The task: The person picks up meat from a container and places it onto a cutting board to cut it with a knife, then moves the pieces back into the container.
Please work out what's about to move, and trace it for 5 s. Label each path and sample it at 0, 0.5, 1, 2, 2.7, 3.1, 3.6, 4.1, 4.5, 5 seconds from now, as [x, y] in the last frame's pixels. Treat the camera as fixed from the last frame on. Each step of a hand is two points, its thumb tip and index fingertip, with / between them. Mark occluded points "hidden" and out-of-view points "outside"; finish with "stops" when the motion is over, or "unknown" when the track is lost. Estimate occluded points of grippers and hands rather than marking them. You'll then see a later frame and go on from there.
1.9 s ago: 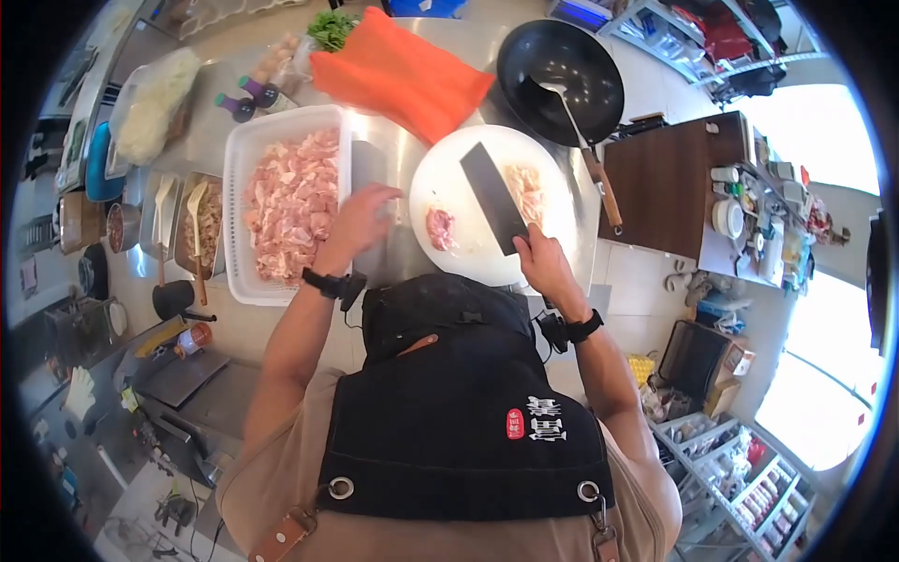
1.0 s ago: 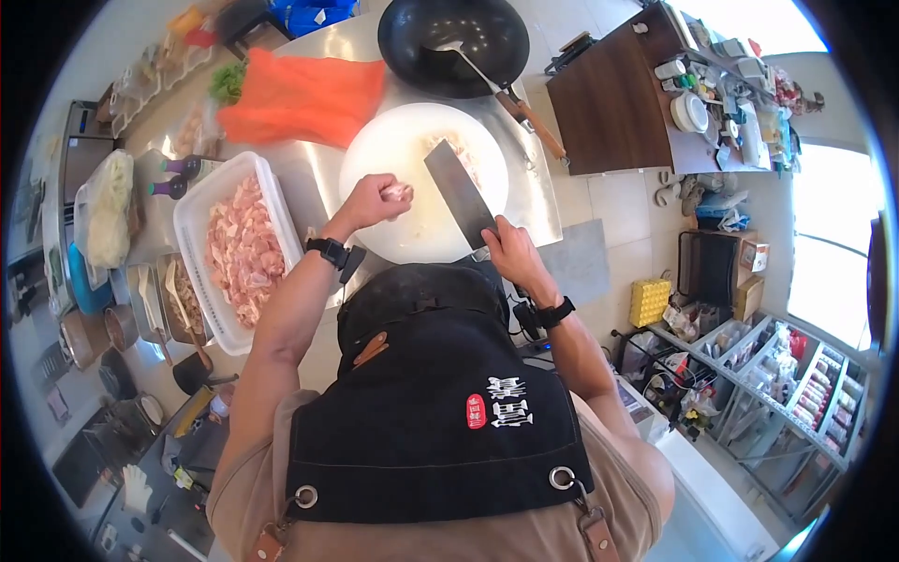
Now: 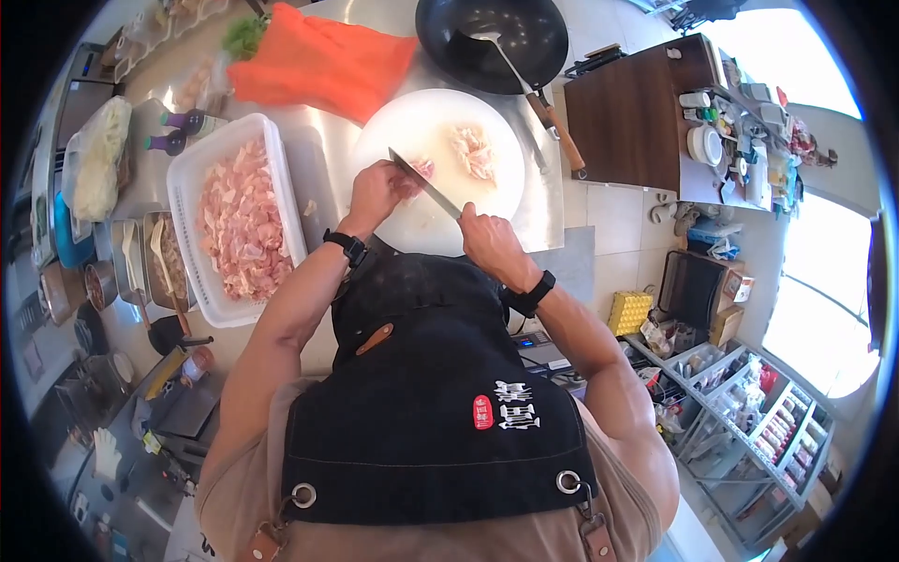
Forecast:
steel cleaver: [427, 187] [387, 146] [428, 180] [417, 184] [400, 160] [467, 165] [461, 181] [445, 177] [423, 148] [407, 133]
left hand: [411, 184]/[405, 179] [411, 185]/[409, 180] [414, 197]/[402, 194] [403, 189]/[402, 184] [397, 201]/[396, 198] [417, 178]/[410, 166] [418, 174]/[415, 166] [426, 173]/[424, 170] [420, 170]/[417, 168] [402, 163]/[403, 155]
right hand: [470, 228]/[474, 223] [424, 184]/[432, 177] [460, 212]/[471, 210] [458, 226]/[462, 224] [429, 190]/[437, 174] [488, 204]/[498, 202] [488, 221]/[497, 222] [471, 217]/[481, 219] [447, 192]/[456, 192] [427, 176]/[437, 171]

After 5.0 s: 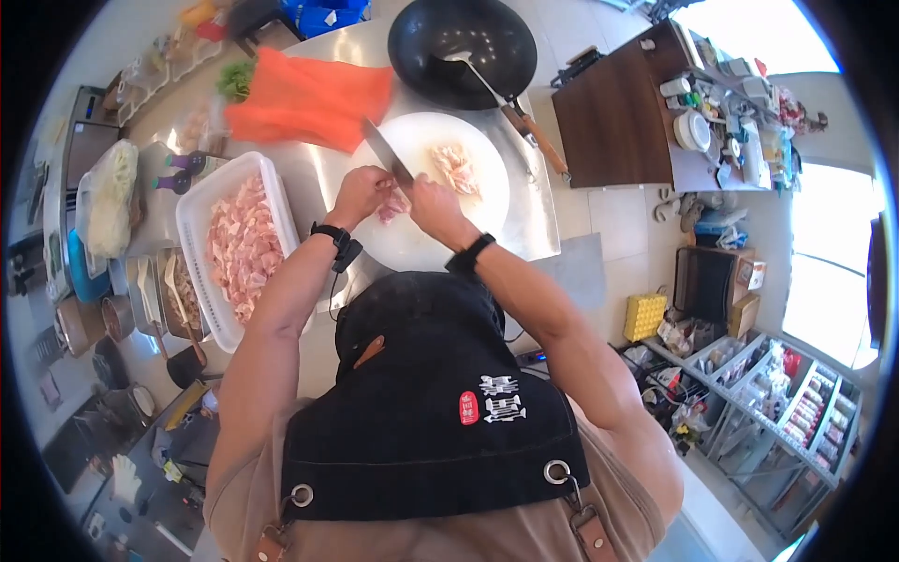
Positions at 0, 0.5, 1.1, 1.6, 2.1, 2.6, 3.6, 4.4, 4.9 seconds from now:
steel cleaver: [389, 157] [451, 188] [423, 186] [307, 196] [288, 193] [327, 207] [327, 219] [325, 222] [339, 231]
pink raw meat chunk: [392, 202] [388, 204] [400, 174] [276, 200] hidden hidden hidden hidden hidden
pale raw meat strip: hidden hidden hidden hidden hidden hidden hidden [189, 287] [222, 268]
left hand: [389, 186]/[389, 179] [380, 217]/[381, 195] [405, 183]/[392, 165] [274, 203]/[259, 188] [224, 248]/[221, 239] [240, 247]/[240, 243] [214, 278]/[209, 263] [181, 289]/[189, 279] [237, 292]/[237, 277]
right hand: [413, 197]/[421, 191] [465, 224]/[476, 223] [436, 224]/[441, 212] [335, 227]/[350, 218] [307, 226]/[322, 219] [344, 249]/[360, 238] [343, 259]/[360, 249] [345, 262]/[361, 252] [360, 273]/[376, 261]

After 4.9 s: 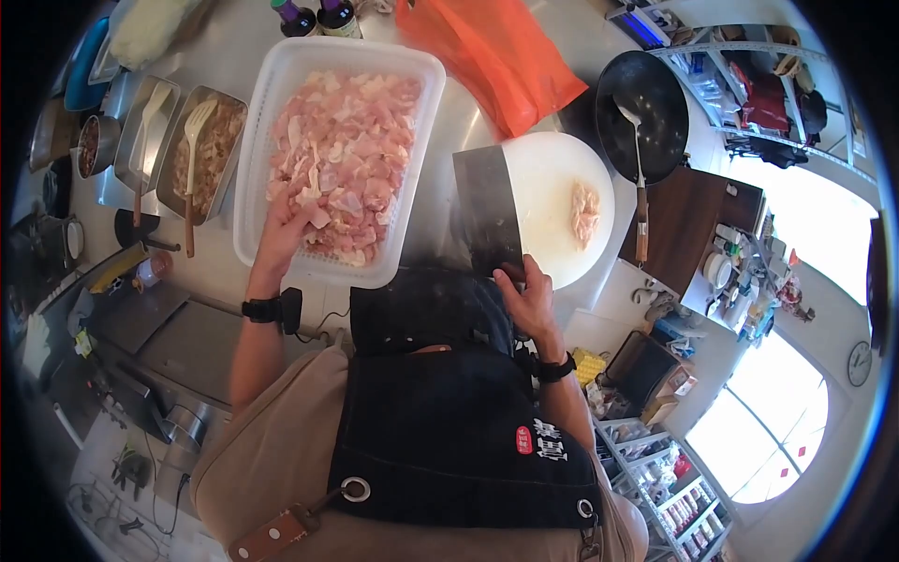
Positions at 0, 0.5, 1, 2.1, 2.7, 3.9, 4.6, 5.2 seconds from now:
steel cleaver: [489, 215] [477, 221] [483, 222] [561, 254] [524, 231] [564, 203] [576, 248] [582, 253]
fatty raw meat piece: hidden [308, 210] [312, 195] [505, 205] [504, 209] [533, 218] [529, 217] [549, 221]
left hand: [309, 203]/[310, 181] [309, 217]/[314, 196] [310, 206]/[322, 202] [495, 210]/[486, 203] [488, 216]/[489, 209] [527, 215]/[538, 203] [524, 222]/[515, 209] [552, 232]/[540, 229]
right hand: [496, 273]/[511, 266] [487, 279]/[503, 276] [493, 280]/[508, 275] [557, 300]/[564, 306] [538, 279]/[545, 283] [561, 247]/[567, 244] [576, 290]/[581, 291] [586, 288]/[588, 288]

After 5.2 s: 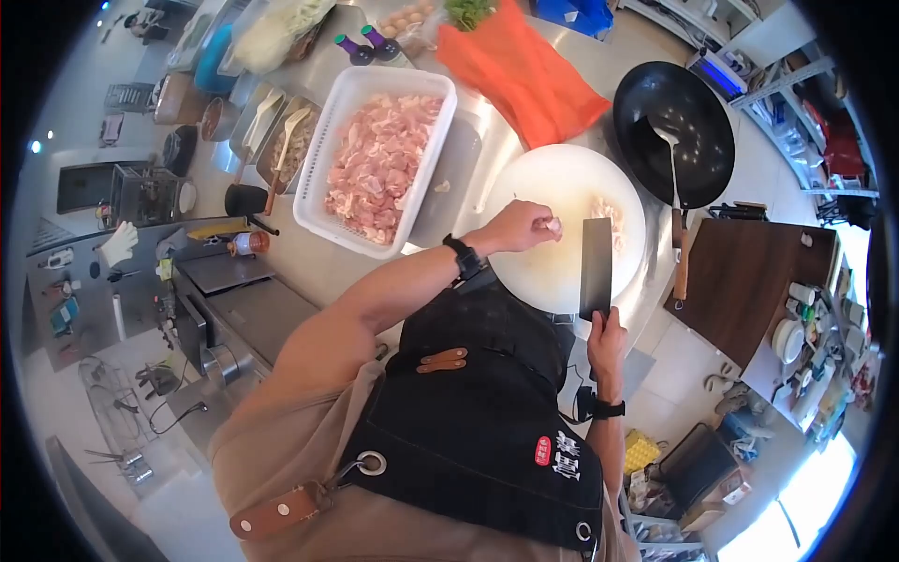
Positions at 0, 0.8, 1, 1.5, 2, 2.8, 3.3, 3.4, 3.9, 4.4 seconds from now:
steel cleaver: [596, 271] [552, 253] [544, 253] [548, 251] [541, 252] [539, 252] [541, 255] [540, 252] [549, 257] [549, 253]
pink raw meat piece: hidden hidden hidden hidden hidden hidden hidden hidden [323, 149] [321, 110]
left hand: [550, 235]/[540, 232] [356, 163]/[344, 145] [359, 164]/[356, 149] [332, 169]/[342, 158] [310, 156]/[321, 160] [340, 154]/[336, 162] [372, 140]/[372, 125] [370, 144]/[370, 138] [315, 152]/[326, 136] [312, 125]/[315, 104]
right hand: [597, 312]/[602, 315] [547, 297]/[558, 304] [540, 296]/[550, 302] [542, 294]/[553, 299] [542, 298]/[550, 303] [539, 295]/[548, 300] [537, 296]/[546, 304] [537, 293]/[547, 300] [544, 299]/[552, 304] [546, 296]/[554, 302]

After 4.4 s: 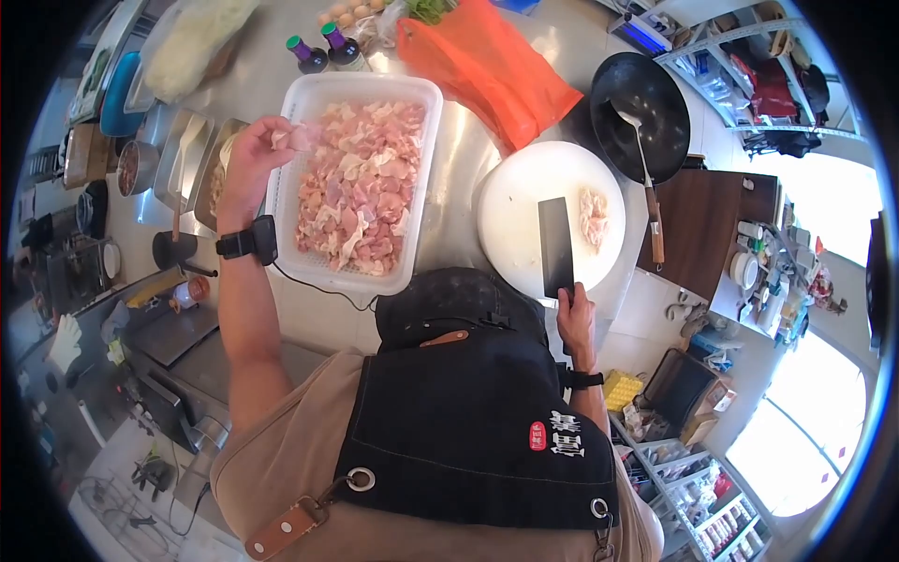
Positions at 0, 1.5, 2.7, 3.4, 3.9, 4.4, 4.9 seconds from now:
pink raw meat piece: hidden hidden hidden [301, 194] [282, 187] hidden hidden
left hand: [290, 158]/[290, 130] [378, 190]/[376, 177] [345, 169]/[342, 147] [300, 191]/[305, 177] [269, 185]/[275, 165] [317, 223]/[310, 194] [316, 212]/[319, 202]

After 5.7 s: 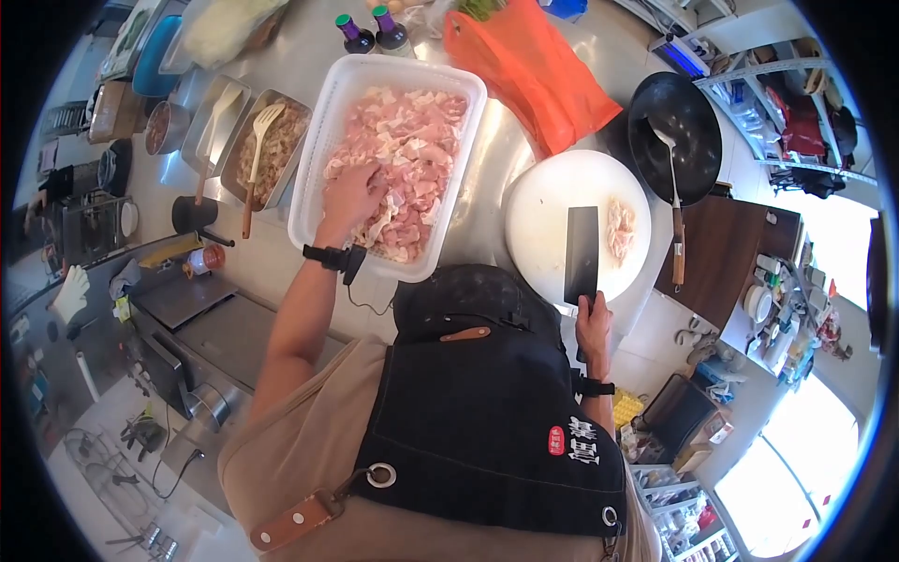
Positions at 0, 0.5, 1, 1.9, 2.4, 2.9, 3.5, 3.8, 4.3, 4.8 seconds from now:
pink raw meat piece: hidden hidden hidden [365, 167] [387, 159] hidden hidden hidden hidden hidden
pale pink meat piece: hidden hidden hidden hidden hidden hidden hidden hidden [353, 125] [350, 94]
left hand: [380, 185]/[374, 166] [346, 173]/[358, 160] [355, 175]/[366, 145] [362, 177]/[370, 148] [389, 163]/[397, 152] [376, 156]/[386, 136] [340, 132]/[339, 130] [380, 123]/[390, 92] [361, 114]/[372, 102] [351, 90]/[357, 72]

